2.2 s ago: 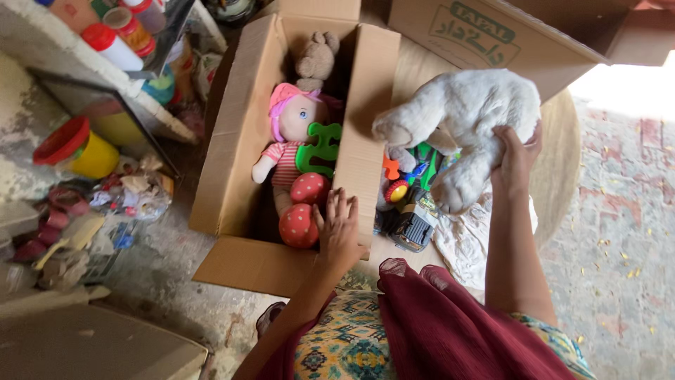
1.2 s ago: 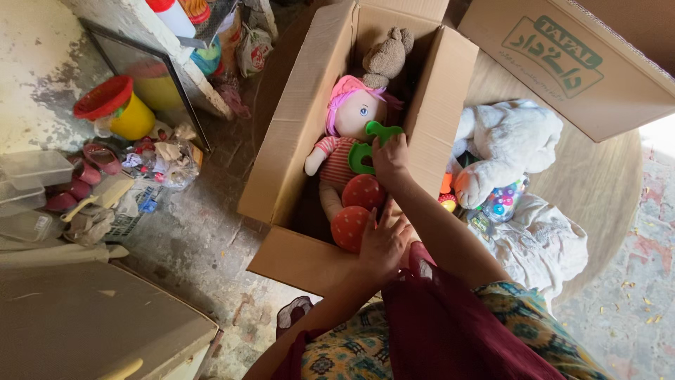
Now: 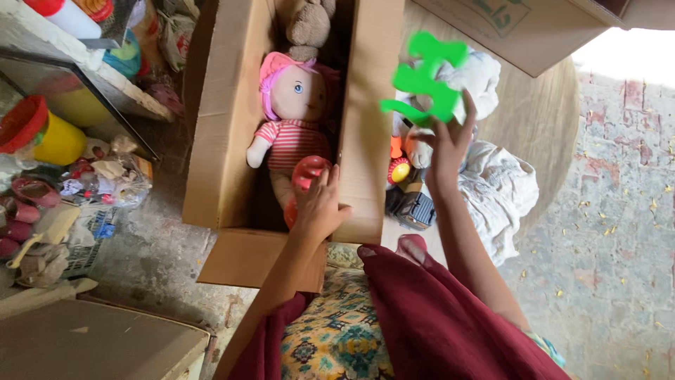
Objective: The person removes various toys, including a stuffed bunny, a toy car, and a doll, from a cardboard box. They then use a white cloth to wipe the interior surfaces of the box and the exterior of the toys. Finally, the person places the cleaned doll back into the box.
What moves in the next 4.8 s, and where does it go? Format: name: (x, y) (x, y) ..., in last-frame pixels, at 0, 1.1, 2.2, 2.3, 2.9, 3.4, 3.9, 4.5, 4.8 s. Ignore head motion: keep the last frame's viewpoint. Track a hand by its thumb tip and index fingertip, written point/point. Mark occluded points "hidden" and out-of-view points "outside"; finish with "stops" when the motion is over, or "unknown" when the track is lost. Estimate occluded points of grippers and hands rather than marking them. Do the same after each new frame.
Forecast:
long open cardboard box: (290, 132) (295, 124) (304, 121) (303, 121) (308, 125) (310, 127) (307, 127) (304, 122) (298, 128)
green plastic toy: (426, 79) (419, 155) stops
pink-haired doll in striped shirt: (295, 142) (286, 134) (290, 129) (288, 122) (519, 28) (476, 114) stops
small brown plush toy: (308, 25) (308, 25) (308, 25) (308, 25) (308, 25) (308, 25) (322, 96) (316, 106) (297, 66)
left hand: (352, 208)/(333, 163) (369, 215)/(361, 185) (311, 216)/(295, 197) (294, 192)/(283, 189) (401, 189)/(372, 155) (395, 219)/(386, 185) (386, 230)/(358, 174) (363, 224)/(346, 204) (375, 231)/(345, 204)
right hand: (431, 123)/(459, 91) (284, 151)/(301, 118) (291, 143)/(309, 126) (286, 134)/(306, 121) (564, 25)/outside (468, 114)/(475, 92) (318, 136)/(313, 118) (321, 110)/(322, 110) (356, 40)/(353, 39)

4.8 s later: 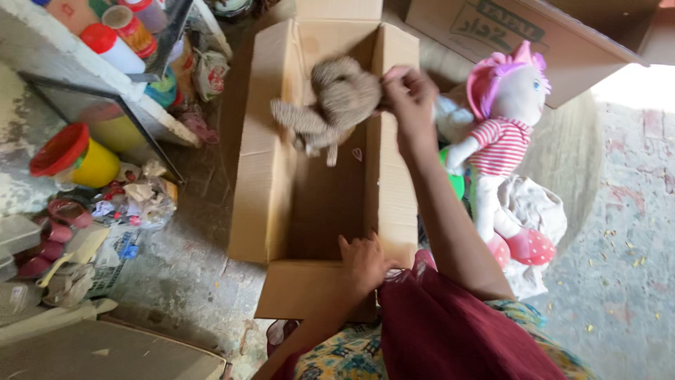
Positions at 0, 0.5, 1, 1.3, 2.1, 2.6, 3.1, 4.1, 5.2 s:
long open cardboard box: (325, 158) (330, 154) (324, 157) (320, 161) (330, 152) (330, 152) (330, 152) (341, 147) (353, 151)
pink-haired doll in striped shirt: (501, 146) (501, 146) (501, 146) (501, 146) (501, 146) (497, 163) (487, 164) (512, 158) (512, 158)
small brown plush toy: (332, 103) (466, 131) (449, 127) stops
white cloth: (533, 216) (533, 216) (533, 216) (533, 216) (519, 222) (560, 243) outside (408, 219) (312, 186)
left hand: (400, 264)/(370, 235) (392, 261)/(366, 225) (379, 257)/(359, 210) (376, 261)/(356, 208) (474, 274)/(495, 242) (506, 273)/(526, 215) (494, 262)/(502, 245) (323, 182)/(309, 166) (320, 204)/(308, 163)
right hand: (391, 80)/(388, 80) (483, 155)/(486, 133) (514, 199)/(509, 197) (550, 260)/(558, 247) (488, 270)/(497, 263) (547, 275)/(545, 255) outside (415, 199)/(403, 165) (346, 173)/(361, 147)

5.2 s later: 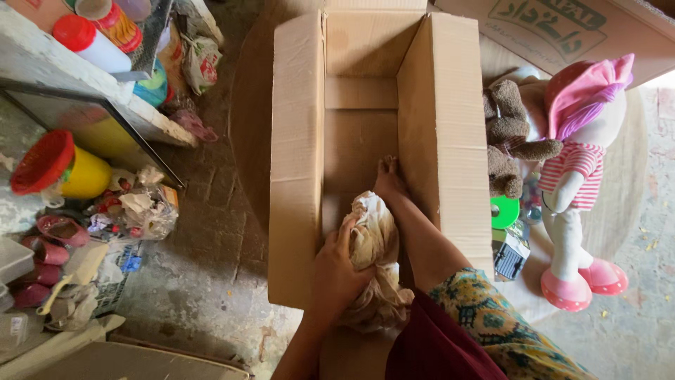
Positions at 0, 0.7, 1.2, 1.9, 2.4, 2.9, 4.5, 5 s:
long open cardboard box: (371, 158) (371, 158) (369, 180) (369, 163) (376, 172) (370, 168) (369, 162) (364, 156)
white cloth: (371, 253) (390, 233) (377, 235) (371, 253) (286, 160) (275, 57) (371, 309) (410, 291)
left hand: (374, 264)/(354, 214) (385, 237)/(367, 208) (357, 278)/(350, 256) (318, 262)/(305, 224) (324, 258)/(309, 222) (321, 264)/(312, 230) (267, 255)/(252, 233) (324, 271)/(308, 221)
right hand: (369, 189)/(382, 158) (413, 256)/(424, 178) (368, 193)/(369, 171) (363, 224)/(362, 220) (328, 153)/(315, 132) (332, 68)/(333, 37) (405, 281)/(387, 268) (445, 292)/(436, 273)

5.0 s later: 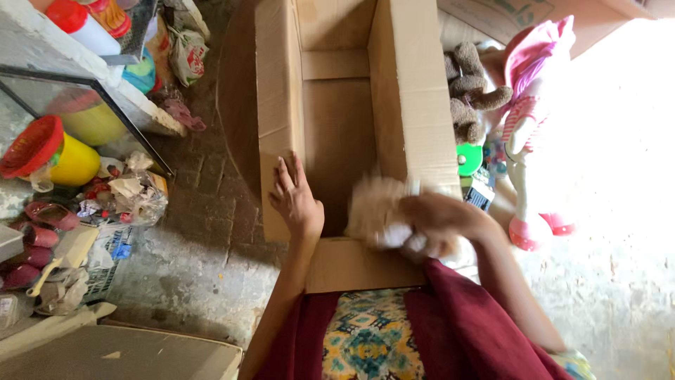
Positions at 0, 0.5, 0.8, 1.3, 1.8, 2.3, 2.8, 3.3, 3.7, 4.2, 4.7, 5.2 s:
long open cardboard box: (348, 121) (350, 109) (357, 97) (344, 99) (338, 100) (322, 107) (307, 91) (322, 86) (328, 96) (318, 108) (317, 81) (314, 85)
white cloth: (385, 214) (400, 128) (358, 181) (349, 185) (330, 196) (326, 220) (392, 27) (326, 158) (453, 196) (369, 69) (316, 207) (353, 12)
left hand: (308, 201)/(291, 150) (302, 176)/(278, 150) (283, 149)/(279, 118) (292, 148)/(304, 102) (308, 100)/(312, 58) (316, 86)/(324, 48) (306, 99)/(316, 48) (311, 99)/(319, 50) (304, 80)/(314, 34) (291, 83)/(303, 28) (297, 90)/(305, 33) (281, 77)/(293, 21)
right hand: (414, 209)/(407, 197) (433, 146)/(432, 137) (386, 198)/(372, 176) (366, 190)/(357, 169) (332, 209)/(315, 184) (315, 225)/(307, 202) (345, 35)/(343, 17) (310, 159)/(305, 144) (444, 197)/(410, 180) (350, 110)/(356, 60) (308, 222)/(302, 211) (345, 30)/(349, 11)

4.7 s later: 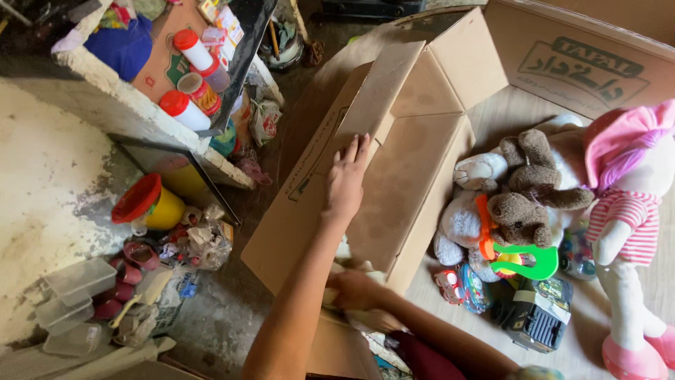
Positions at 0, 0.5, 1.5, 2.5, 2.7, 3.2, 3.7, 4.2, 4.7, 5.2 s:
long open cardboard box: (369, 174) (366, 181) (379, 193) (412, 210) (416, 198) (420, 197) (424, 205) (425, 196) (414, 199) (401, 194)
white cloth: (356, 287) (410, 105) (448, 199) (457, 170) (459, 165) (556, 71) (430, 172) (433, 265) (504, 325) (518, 257)
left hand: (350, 179)/(363, 135) (337, 171)/(352, 129) (329, 165)/(336, 126) (349, 191)/(341, 160) (354, 203)/(346, 172) (358, 226)/(342, 208) (355, 239)/(333, 220) (448, 337)/(410, 283) (455, 307)/(436, 278) (371, 249)/(364, 261)
right hand: (347, 303)/(343, 289) (401, 119)/(406, 104) (356, 204)/(358, 198) unknown

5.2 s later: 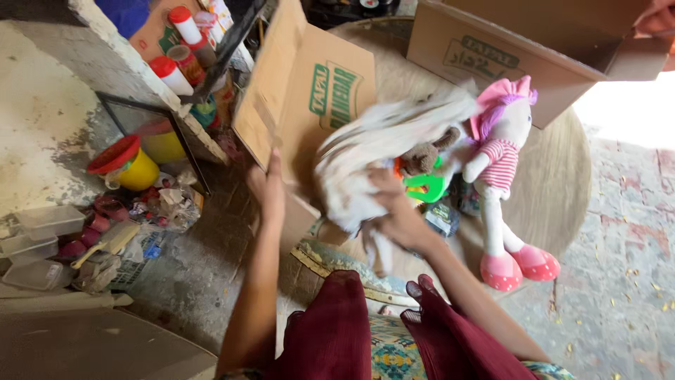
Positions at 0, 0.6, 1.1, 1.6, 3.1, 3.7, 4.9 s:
long open cardboard box: (306, 116) (296, 123) (285, 115) (281, 95) (297, 103) (301, 106) (333, 121)
white cloth: (369, 153) (294, 142) (360, 69) (327, 119) (381, 188) (353, 78) (277, 103)
left hand: (277, 152)/(276, 170) (238, 192)/(241, 192) (222, 178)/(223, 176) (238, 123)/(238, 136) (293, 169)/(293, 141) (295, 182)/(284, 148) (261, 157)/(259, 155)
right hand: (371, 222)/(359, 189) (293, 182)/(282, 157) (349, 56)/(353, 51) (334, 163)/(336, 138) (408, 190)/(404, 167) (365, 72)/(377, 46) (265, 107)/(268, 95)

